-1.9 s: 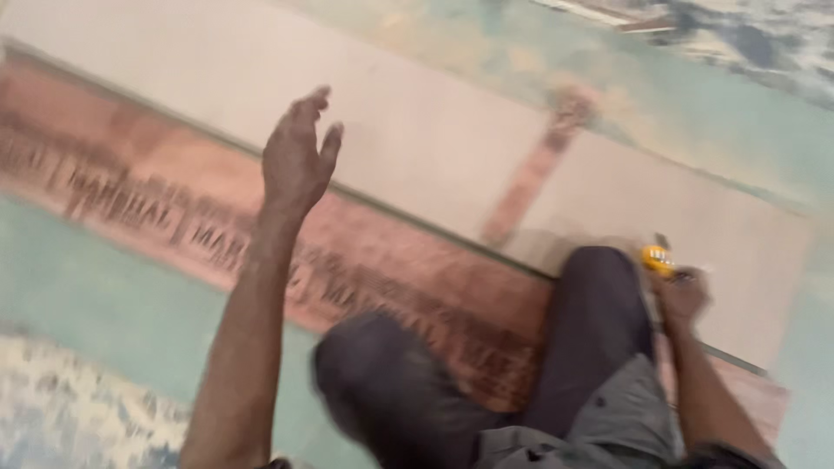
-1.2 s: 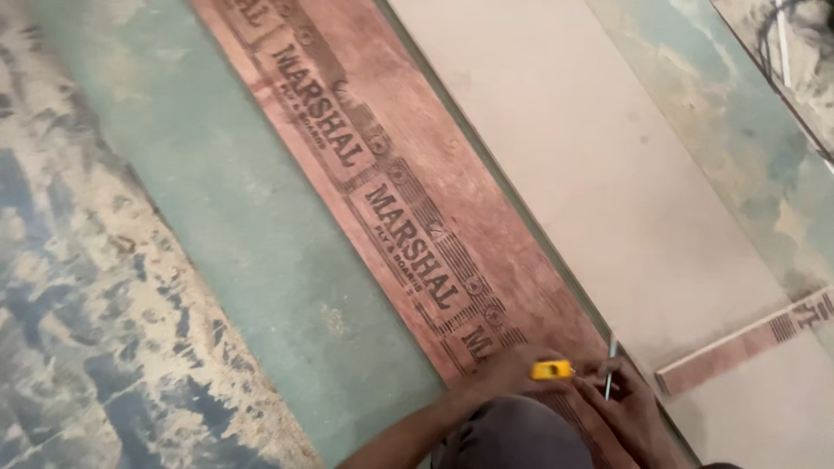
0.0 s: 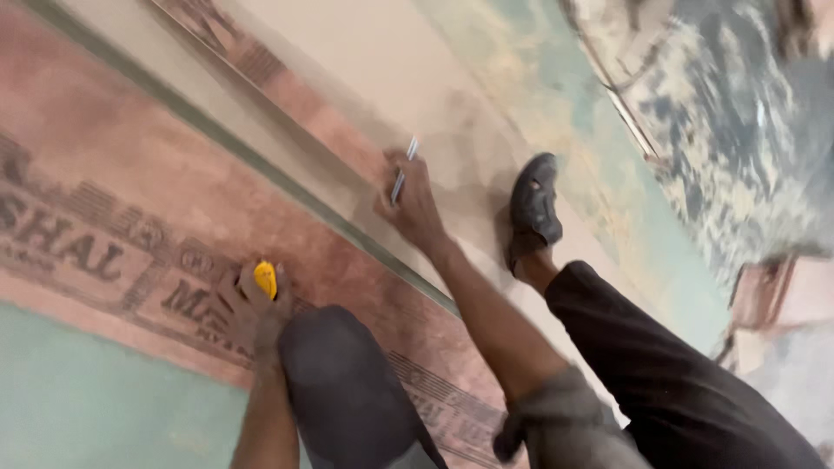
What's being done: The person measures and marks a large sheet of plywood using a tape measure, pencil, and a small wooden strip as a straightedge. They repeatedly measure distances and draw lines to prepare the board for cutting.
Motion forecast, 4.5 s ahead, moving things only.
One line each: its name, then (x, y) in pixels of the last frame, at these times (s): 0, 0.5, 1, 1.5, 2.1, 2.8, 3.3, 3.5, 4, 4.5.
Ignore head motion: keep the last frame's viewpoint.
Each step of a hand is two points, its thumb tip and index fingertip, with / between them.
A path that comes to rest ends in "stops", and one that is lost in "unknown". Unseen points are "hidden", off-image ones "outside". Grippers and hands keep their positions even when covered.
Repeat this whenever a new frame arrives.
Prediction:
yellow tape measure: (266, 279) (288, 272) (287, 264) (343, 287) (427, 227) (267, 218) (287, 215) (292, 223) (286, 205) (352, 254)
striped pencil: (404, 171) (375, 85) outside outside (364, 174) outside outside outside outside outside
narrow plywood strip: (280, 91) outside outside outside outside outside outside outside outside outside
left hand: (278, 267)/(248, 268) (299, 267)/(285, 259) (293, 273)/(282, 256) (358, 270)/(342, 280) (423, 225)/(400, 241) (254, 217)/(256, 224) (281, 213)/(280, 218) (284, 222)/(283, 225) (282, 208)/(278, 211) (344, 253)/(338, 258)
right hand: (381, 187)/(389, 163) outside (263, 2)/outside outside (381, 185)/(360, 186) (370, 19)/(352, 4) outside outside outside outside

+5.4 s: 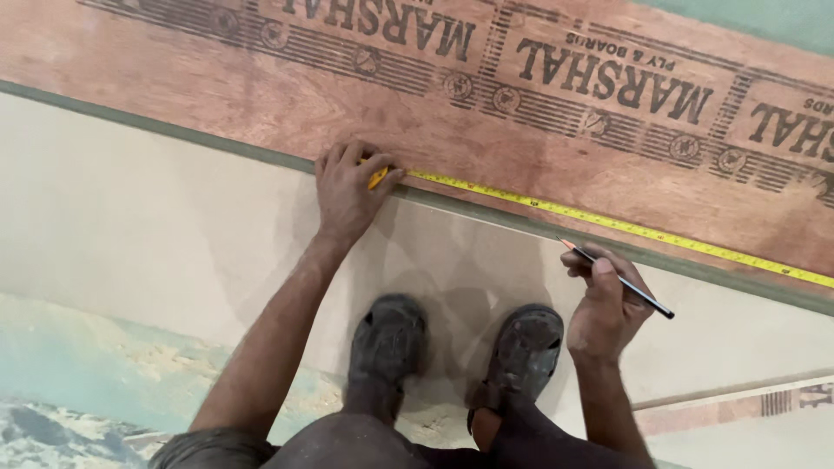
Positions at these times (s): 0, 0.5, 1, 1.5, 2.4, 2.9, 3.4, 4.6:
striped pencil: (619, 279) (568, 272) (494, 254) (461, 210) (460, 214) (460, 217) (449, 210) (458, 228)
right hand: (606, 264)/(595, 246) (536, 253)/(536, 245) (463, 236)/(461, 227) (434, 191)/(437, 185) (439, 194)/(438, 188) (439, 197)/(438, 190) (430, 192)/(427, 182) (437, 212)/(436, 201)

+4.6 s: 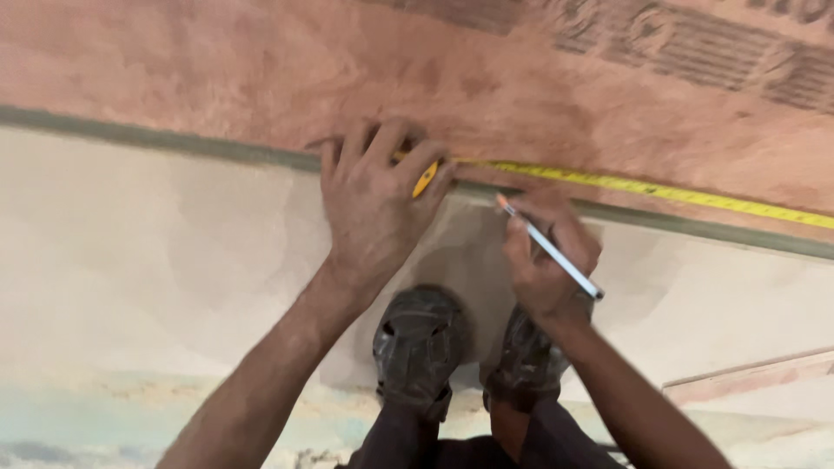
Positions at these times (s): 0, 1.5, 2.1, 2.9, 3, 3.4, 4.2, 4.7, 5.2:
yellow tape measure: (422, 176) (576, 106) outside outside outside outside outside outside outside
striped pencil: (550, 246) (563, 311) (621, 371) (674, 302) (716, 245) outside outside outside outside
left hand: (449, 169)/(438, 156) (581, 117)/(569, 100) outside outside outside outside outside outside outside
right hand: (514, 219)/(513, 204) (543, 293)/(544, 278) (613, 336)/(606, 322) (641, 265)/(637, 248) (675, 208)/(671, 190) outside outside outside outside

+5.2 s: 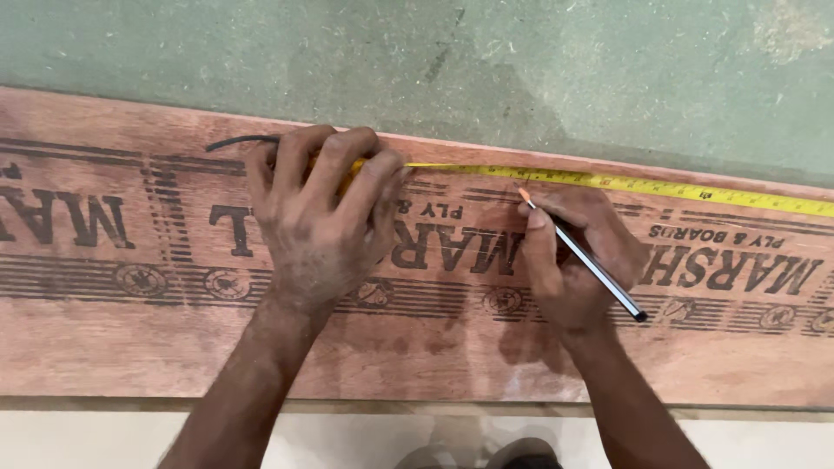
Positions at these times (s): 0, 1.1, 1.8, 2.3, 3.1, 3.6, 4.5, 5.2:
yellow tape measure: (351, 172) (352, 171) (347, 151) (374, 185) (300, 387) (266, 404) stops
striped pencil: (582, 254) (577, 251) (629, 314) outside outside (487, 462) outside outside
narrow plywood strip: outside outside outside outside (572, 318) (471, 318) (462, 398) (437, 402)
left hand: (395, 165)/(392, 161) (392, 168)/(393, 160) (404, 159)/(386, 152) (429, 199)/(425, 174) (320, 382)/(292, 361) (483, 342)/(434, 277) (487, 434)/(405, 337) (434, 429)/(424, 387)
right hand: (546, 204)/(541, 196) (540, 206)/(539, 196) (612, 270)/(617, 252) outside (531, 463)/(555, 453) (441, 450)/(484, 437) outside (610, 462)/outside

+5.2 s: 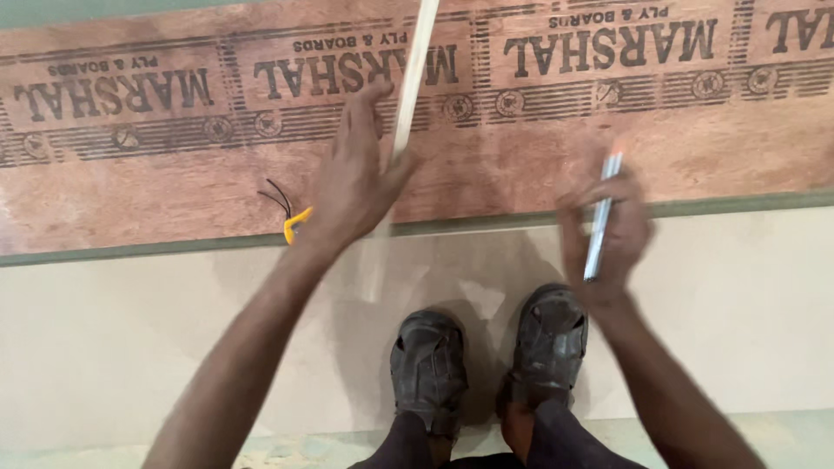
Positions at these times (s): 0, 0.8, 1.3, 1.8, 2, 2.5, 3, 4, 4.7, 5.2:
striped pencil: (602, 212) (482, 263) (485, 252) (486, 256) (483, 256) (484, 258) (483, 259) (484, 258) stops
narrow plywood strip: (401, 130) (433, 84) (440, 73) (441, 60) (437, 45) (444, 31) (447, 31) (453, 42) (449, 40) (446, 31)
left hand: (402, 146)/(378, 86) (446, 113)/(386, 56) (453, 107)/(398, 60) (458, 102)/(400, 43) (456, 78)/(409, 9) (453, 72)/(418, 12) (450, 73)/(418, 13) (450, 70)/(417, 14) (450, 73)/(416, 18) (457, 68)/(422, 15)
right hand: (562, 193)/(580, 202) (454, 257)/(474, 256) (455, 238)/(471, 248) (456, 240)/(472, 247) (455, 241)/(471, 249) (457, 244)/(471, 249) (457, 245)/(471, 247) (460, 246)/(471, 249) (461, 247)/(472, 250) (471, 244)/(474, 235)

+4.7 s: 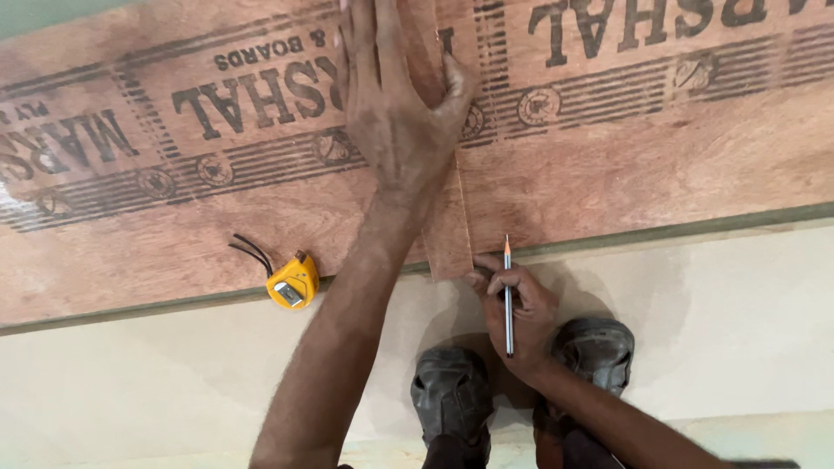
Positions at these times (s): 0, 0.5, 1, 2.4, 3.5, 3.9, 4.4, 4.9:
striped pencil: (508, 296) (513, 306) (529, 299) (520, 281) (515, 78) outside (508, 252) (514, 290)
narrow plywood strip: (429, 89) (430, 87) (431, 87) (434, 104) (421, 71) (420, 63) (422, 73) (404, 101)
left hand: (444, 61)/outside (454, 54)/outside (449, 54)/outside (425, 38)/outside (416, 43)/outside (412, 49)/outside (416, 52)/outside (431, 64)/outside
right hand: (478, 281)/(492, 288) (490, 288)/(494, 278) (504, 279)/(507, 267) (490, 266)/(498, 254) (471, 81)/(477, 80) outside (490, 249)/(483, 226) (482, 301)/(486, 281)

